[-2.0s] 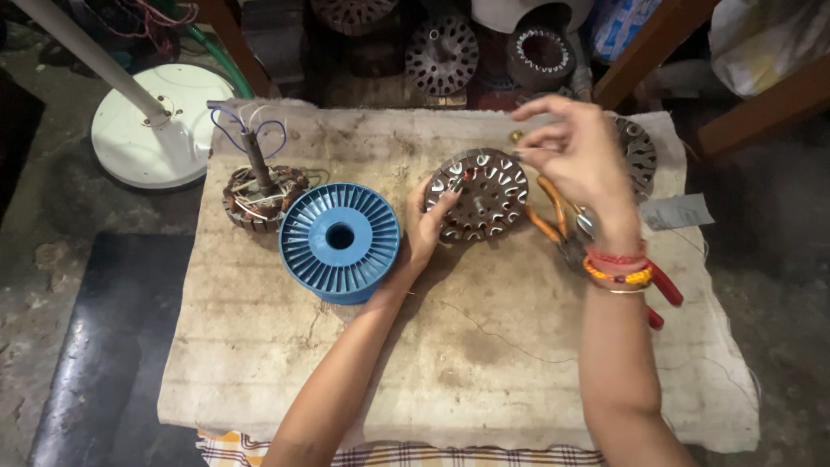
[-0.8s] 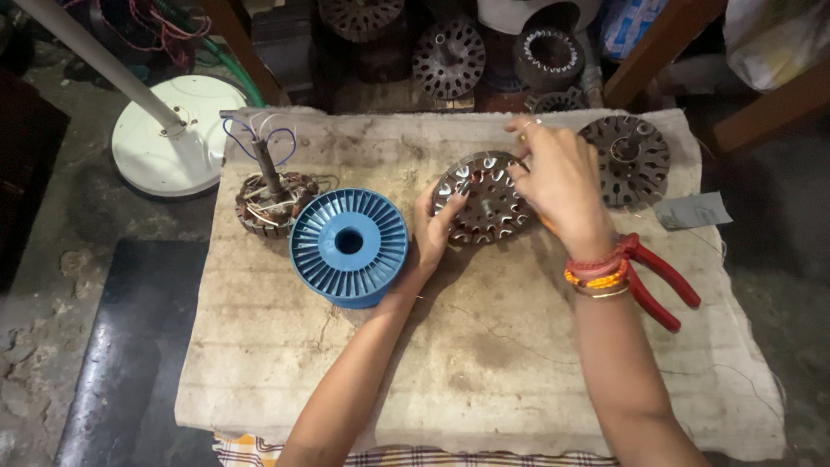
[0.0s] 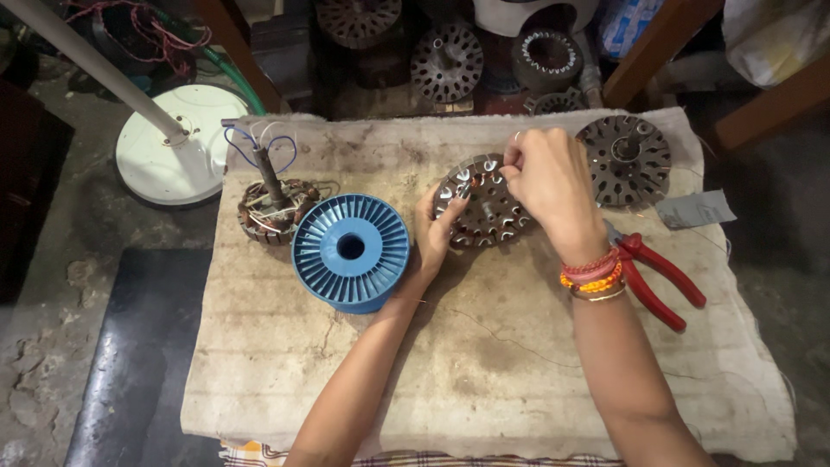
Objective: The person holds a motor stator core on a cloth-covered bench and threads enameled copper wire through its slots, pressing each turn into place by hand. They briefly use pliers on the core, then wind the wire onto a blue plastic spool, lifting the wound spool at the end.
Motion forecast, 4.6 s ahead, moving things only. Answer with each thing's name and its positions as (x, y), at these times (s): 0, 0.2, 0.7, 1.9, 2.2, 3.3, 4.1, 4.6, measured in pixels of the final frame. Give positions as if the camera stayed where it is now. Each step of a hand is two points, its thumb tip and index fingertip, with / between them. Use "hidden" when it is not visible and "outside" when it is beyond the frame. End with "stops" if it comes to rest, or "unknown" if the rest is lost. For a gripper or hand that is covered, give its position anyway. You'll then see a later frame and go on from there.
thin copper wire: (502, 169) (504, 166) (509, 144) (536, 141) (585, 160) (504, 163) (508, 154) (499, 138)
right hand: (508, 167)/(508, 156) (512, 163)/(508, 155) (516, 144)/(512, 139) (546, 145)/(536, 142) (598, 160)/(588, 152) (512, 165)/(509, 152) (513, 154)/(513, 150) (503, 137)/(504, 131)

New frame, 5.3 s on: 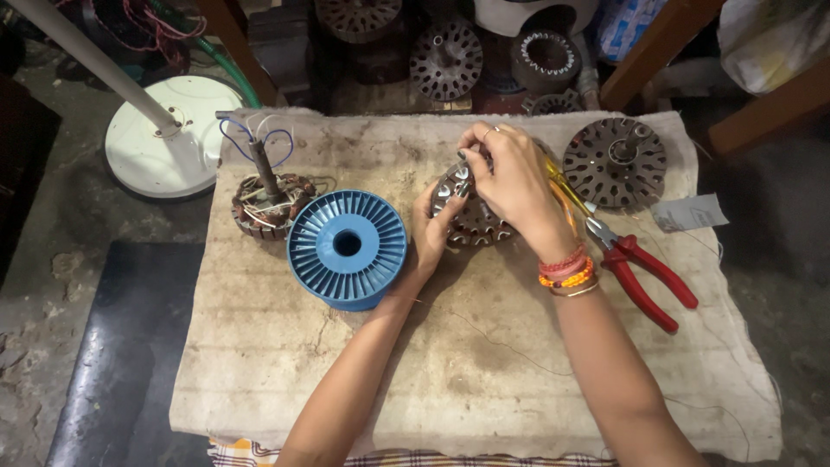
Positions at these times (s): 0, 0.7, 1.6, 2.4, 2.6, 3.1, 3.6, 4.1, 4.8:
thin copper wire: (460, 152) (471, 142) (572, 134) (499, 153) (505, 153) (498, 140) (452, 146) (457, 141) (472, 138)
right hand: (467, 148)/(467, 145) (478, 143)/(472, 138) (586, 135)/(576, 128) (510, 160)/(506, 146) (511, 155)/(511, 142) (502, 141)/(502, 136) (459, 143)/(455, 137) (465, 140)/(459, 134) (482, 134)/(473, 130)

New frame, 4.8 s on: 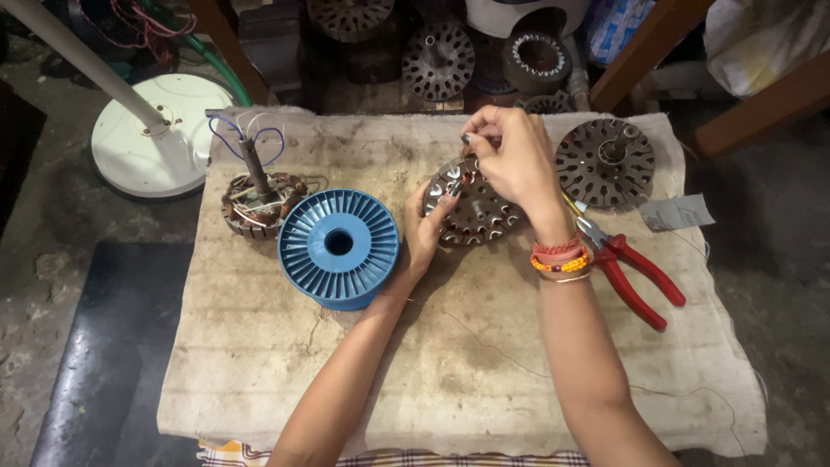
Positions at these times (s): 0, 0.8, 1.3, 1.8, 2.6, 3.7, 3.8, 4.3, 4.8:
thin copper wire: (464, 137) (556, 167) (500, 147) (491, 151) (493, 159) (500, 149) (499, 146) (457, 137) (468, 142)
right hand: (474, 134)/(465, 129) (575, 167)/(566, 172) (498, 154)/(503, 121) (489, 173)/(495, 140) (494, 167)/(499, 147) (505, 151)/(504, 140) (508, 147)/(504, 138) (463, 136)/(461, 128) (476, 145)/(467, 143)

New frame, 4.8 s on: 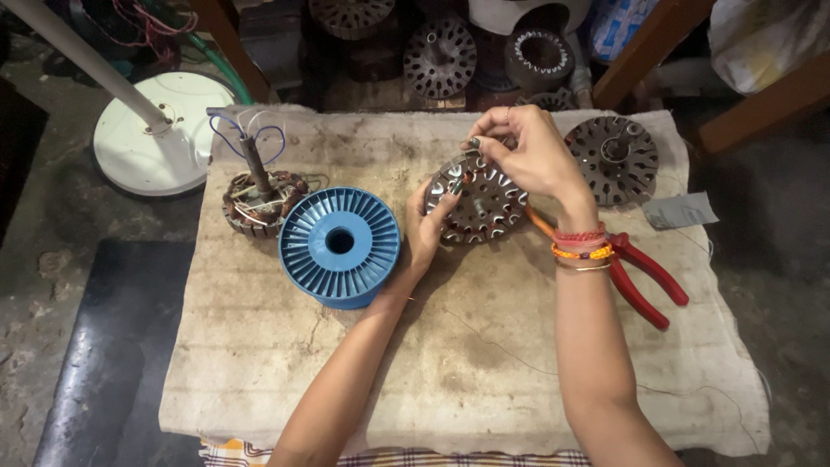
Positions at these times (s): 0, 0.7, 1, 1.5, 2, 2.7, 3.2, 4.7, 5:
thin copper wire: (469, 140) (540, 139) (554, 169) (500, 151) (503, 153) (471, 132) (457, 136) (505, 151) (507, 154)
right hand: (478, 143)/(469, 141) (552, 141)/(537, 139) (570, 157)/(573, 157) (500, 170)/(493, 126) (506, 155)/(507, 143) (477, 132)/(473, 128) (465, 134)/(457, 135) (504, 167)/(506, 138) (518, 155)/(510, 145)

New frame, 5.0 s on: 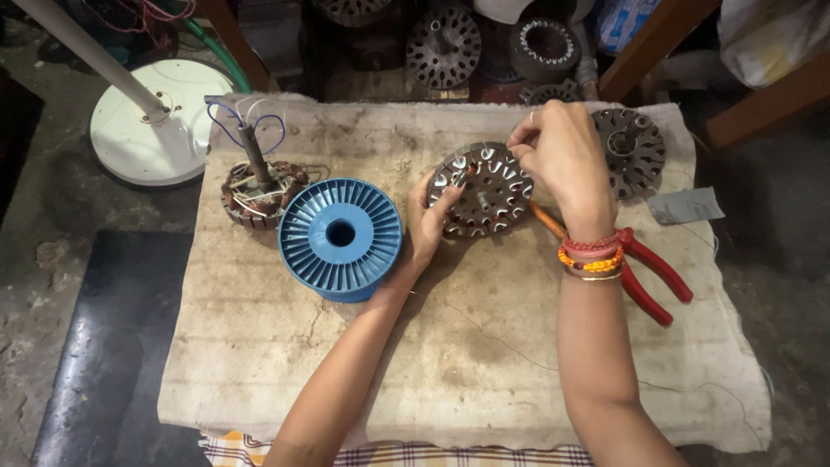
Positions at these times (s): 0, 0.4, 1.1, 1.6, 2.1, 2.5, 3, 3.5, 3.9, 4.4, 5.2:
thin copper wire: (510, 147) (505, 132) (476, 133) (467, 138) (475, 147) (590, 152) (508, 144) (506, 139) (507, 141) (475, 126) (578, 158)
right hand: (521, 148)/(514, 137) (516, 130)/(510, 126) (482, 133)/(479, 125) (470, 141)/(468, 135) (477, 157)/(471, 153) (598, 160)/(588, 152) (510, 166)/(509, 131) (512, 143)/(511, 132) (516, 142)/(512, 128) (481, 126)/(479, 123) (594, 153)/(591, 152)

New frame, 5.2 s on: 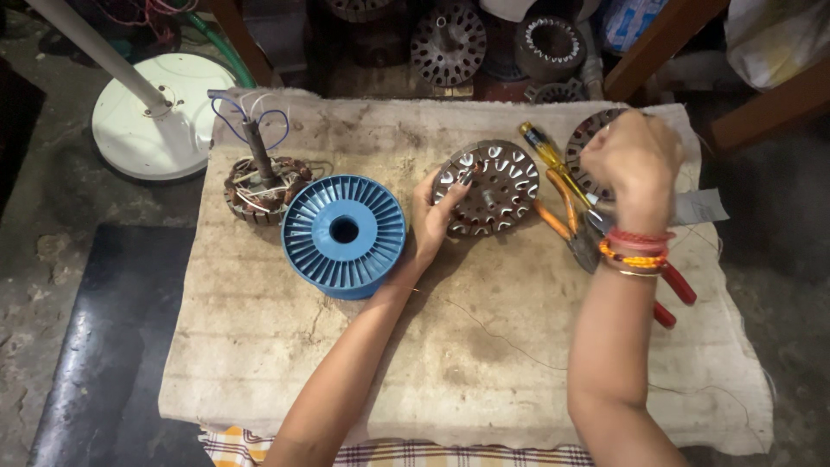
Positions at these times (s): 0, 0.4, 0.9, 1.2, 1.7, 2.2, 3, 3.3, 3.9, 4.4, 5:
thin copper wire: (581, 158) (504, 143) (512, 141) (512, 136) (485, 114) (493, 132) (492, 146) (498, 144) (496, 153) (500, 145) (466, 138)
left hand: (465, 184)/(469, 173) (464, 186)/(466, 175) (466, 183)/(470, 174) (465, 184)/(470, 173) (465, 184)/(469, 173) (465, 184)/(469, 172) (458, 185)/(430, 144) (461, 175)/(449, 142) (455, 173)/(442, 141) (458, 181)/(446, 150) (460, 182)/(446, 150)
right hand: (598, 153)/(594, 152) (499, 163)/(502, 128) (521, 141)/(514, 129) (523, 137)/(515, 131) (494, 116)/(484, 109) (503, 136)/(491, 134) (505, 165)/(496, 136) (502, 155)/(502, 129) (503, 157)/(499, 149) (508, 148)/(506, 143) (473, 139)/(473, 135)

